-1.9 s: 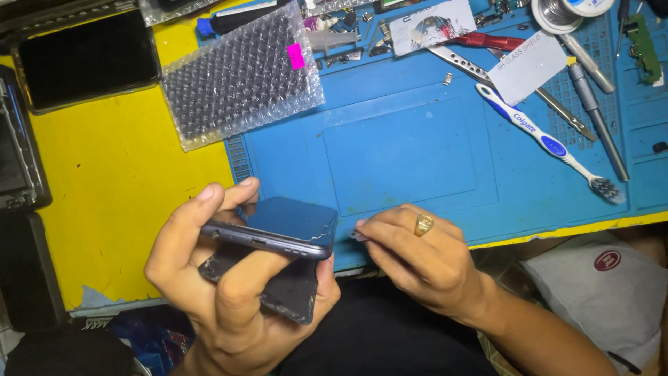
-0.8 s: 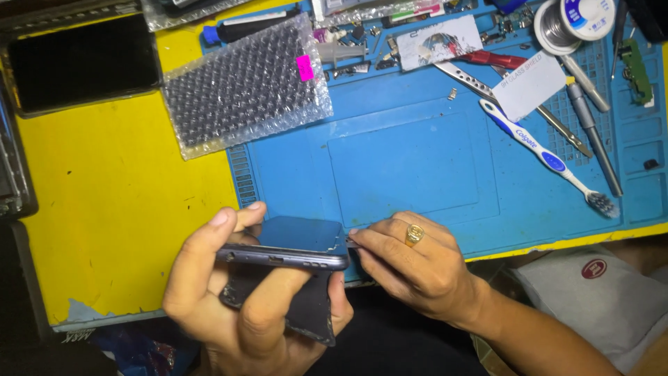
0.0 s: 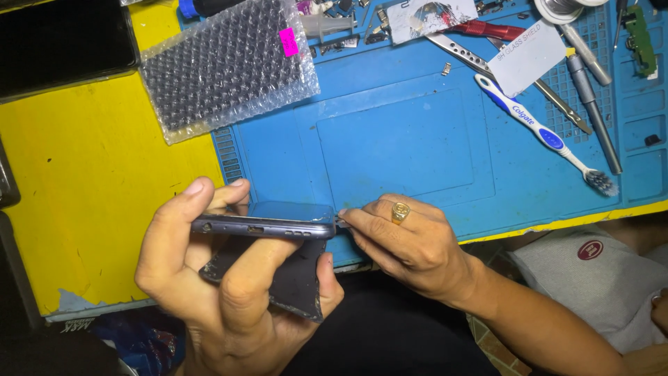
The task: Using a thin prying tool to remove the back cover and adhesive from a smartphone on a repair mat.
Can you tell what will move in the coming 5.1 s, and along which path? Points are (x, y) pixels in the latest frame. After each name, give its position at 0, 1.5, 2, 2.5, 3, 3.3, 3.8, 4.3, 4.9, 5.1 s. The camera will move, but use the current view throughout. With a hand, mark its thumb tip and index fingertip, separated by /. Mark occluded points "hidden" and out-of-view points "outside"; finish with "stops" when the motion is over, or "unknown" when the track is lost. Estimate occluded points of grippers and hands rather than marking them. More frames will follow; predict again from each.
dark smartphone body: (269, 220) (270, 224) (273, 226) (277, 232) (280, 229) (268, 195) (268, 200) (280, 248) stops
dark phone back cover: (284, 277) (288, 280) (291, 280) (294, 284) (297, 280) (290, 248) (290, 243) (298, 304) stops
double-edge razor blade: (341, 221) (341, 223) (343, 224) (346, 227) (347, 227) (342, 221) (343, 227) (345, 233) stops
left hand: (316, 229)/(278, 211) (321, 248)/(290, 224) (324, 247)/(294, 224) (331, 260)/(303, 236) (329, 262)/(301, 235) (323, 226)/(284, 204) (330, 185)/(261, 211) (332, 238)/(299, 273) (322, 238)/(299, 264) (324, 241)/(301, 259)
right hand: (350, 224)/(344, 210) (349, 226)/(343, 210) (353, 228)/(345, 211) (353, 229)/(345, 214) (353, 229)/(345, 212) (351, 225)/(345, 214) (353, 227)/(348, 219) (354, 239)/(348, 222) stops

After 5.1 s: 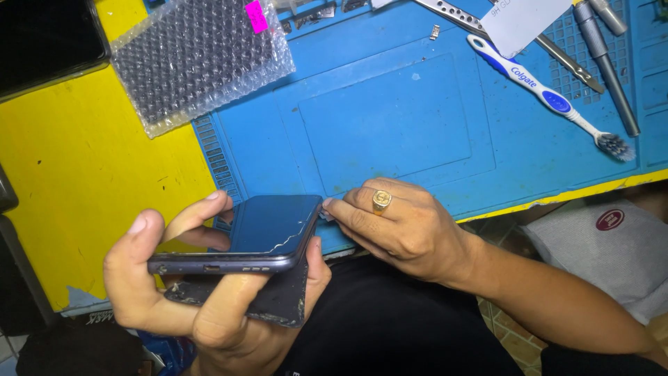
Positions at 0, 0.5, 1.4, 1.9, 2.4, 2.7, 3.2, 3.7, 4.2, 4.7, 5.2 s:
left hand: (296, 223)/(263, 244) (301, 227)/(263, 244) (306, 228)/(272, 239) (304, 230)/(268, 240) (297, 229)/(264, 252) (301, 233)/(267, 255) (298, 235)/(266, 247) (302, 235)/(268, 243) (295, 238)/(263, 257) (288, 241)/(260, 257) (294, 241)/(258, 258)

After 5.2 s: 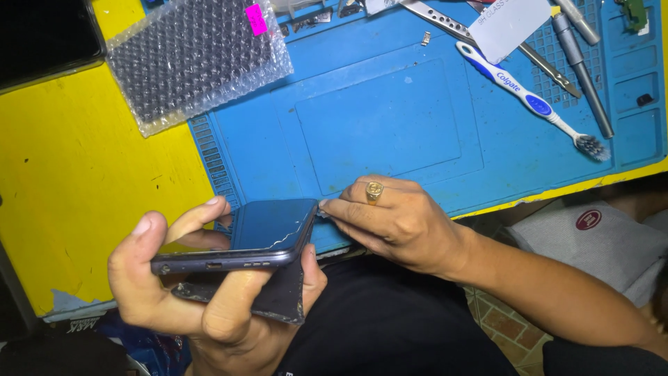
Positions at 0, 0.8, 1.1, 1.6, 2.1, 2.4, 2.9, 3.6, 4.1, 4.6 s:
dark smartphone body: (247, 235) (246, 238) (246, 237) (246, 237) (246, 237) (246, 237) (248, 237) (206, 260) (250, 300) (284, 313)
dark phone back cover: (269, 290) (268, 294) (270, 294) (270, 292) (271, 293) (272, 293) (273, 290) (257, 274) (321, 263) (363, 236)
double-edge razor blade: (322, 213) (322, 212) (322, 212) (322, 211) (322, 211) (321, 213) (352, 172) (400, 110) stops
left hand: (295, 234)/(262, 248) (297, 240)/(262, 253) (299, 238)/(261, 251) (295, 240)/(262, 246) (298, 245)/(265, 247) (300, 245)/(268, 248) (294, 252)/(268, 252) (277, 303)/(239, 251) (331, 306)/(209, 253) (348, 295)/(267, 243)
right hand: (332, 218)/(324, 201) (331, 215)/(323, 204) (329, 217)/(323, 202) (328, 218)/(322, 204) (328, 218)/(323, 203) (327, 218)/(325, 204) (327, 215)/(331, 212) (321, 296)/(319, 185) (336, 275)/(318, 201) (324, 245)/(307, 214)

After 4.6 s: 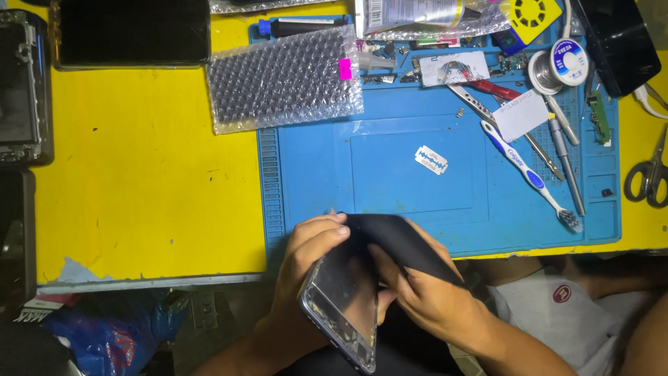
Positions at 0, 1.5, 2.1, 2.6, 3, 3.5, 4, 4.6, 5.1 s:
dark smartphone body: (342, 298) (337, 290) (334, 291) (345, 290) (350, 273) (356, 277) (339, 285) (342, 275) (338, 261)
dark phone back cover: (407, 249) (430, 215) (427, 209) (348, 230) (372, 220) (372, 179) (350, 175) (344, 184) (320, 191)
thin metal prying tool: (538, 148) (538, 148) (538, 148) (538, 148) (538, 148) (533, 144) (554, 173) (568, 166) outside
left hand: (393, 293)/(343, 235) (388, 288)/(339, 242) (387, 289)/(336, 246) (356, 271)/(357, 261) (353, 263)/(359, 255) (358, 250)/(357, 251) (339, 259)/(337, 259) (341, 255)/(341, 264) (331, 275)/(335, 276)
right hand: (373, 250)/(361, 224) (388, 243)/(435, 278) (387, 239)/(436, 271) (381, 235)/(357, 219) (394, 255)/(390, 203) (542, 157)/(541, 144) (573, 205)/(580, 199) (547, 165)/(555, 157) outside

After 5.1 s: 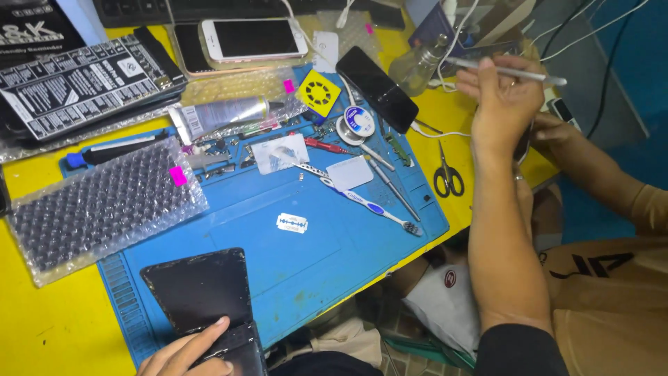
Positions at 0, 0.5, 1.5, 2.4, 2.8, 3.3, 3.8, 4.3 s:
dark smartphone body: (242, 355) (237, 351) outside outside outside outside (192, 374) (185, 374)
dark phone back cover: (200, 290) (196, 290) (210, 264) (210, 263) (209, 262) (212, 262) (193, 256) (187, 253)
thin metal prying tool: (501, 71) (490, 49) (365, 300) (306, 317) (306, 315) (294, 323) (298, 320) (306, 324)
left hand: (237, 375)/(243, 373) (231, 367)/(233, 373) (216, 356)/(212, 368) (217, 354)/(211, 366) (209, 361)/(213, 367) (208, 369)/(211, 372) outside/(214, 368) outside/(197, 339)
right hand: (482, 60)/(493, 59) (477, 37)/(477, 38) (332, 317)/(328, 301) (279, 323)/(280, 317) (279, 324)/(275, 314) (264, 334)/(268, 325) (274, 328)/(279, 321) (286, 329)/(284, 320)

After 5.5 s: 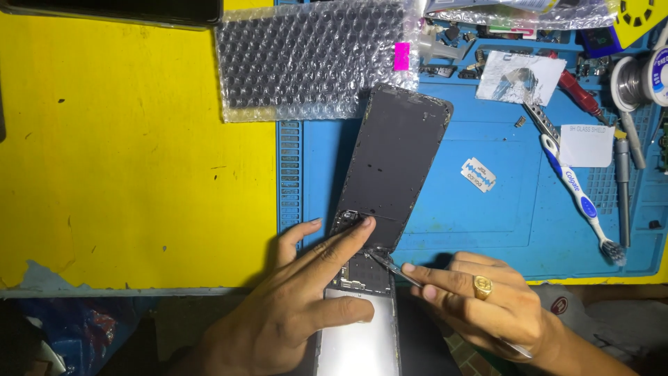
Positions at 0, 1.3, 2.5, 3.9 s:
dark smartphone body: (358, 324) (352, 329) (272, 294) (154, 254)
dark phone back cover: (392, 167) (393, 168) (378, 208) (485, 244)
thin metal prying tool: (449, 305) (412, 302) (520, 173) (520, 173)
left hand: (355, 324)/(367, 312) (339, 300)/(360, 314) (344, 357)/(289, 248) (204, 291)/(185, 183)
right hand: (419, 293)/(434, 298) (378, 282)/(402, 295) (393, 267)/(387, 215) (427, 291)/(421, 291)

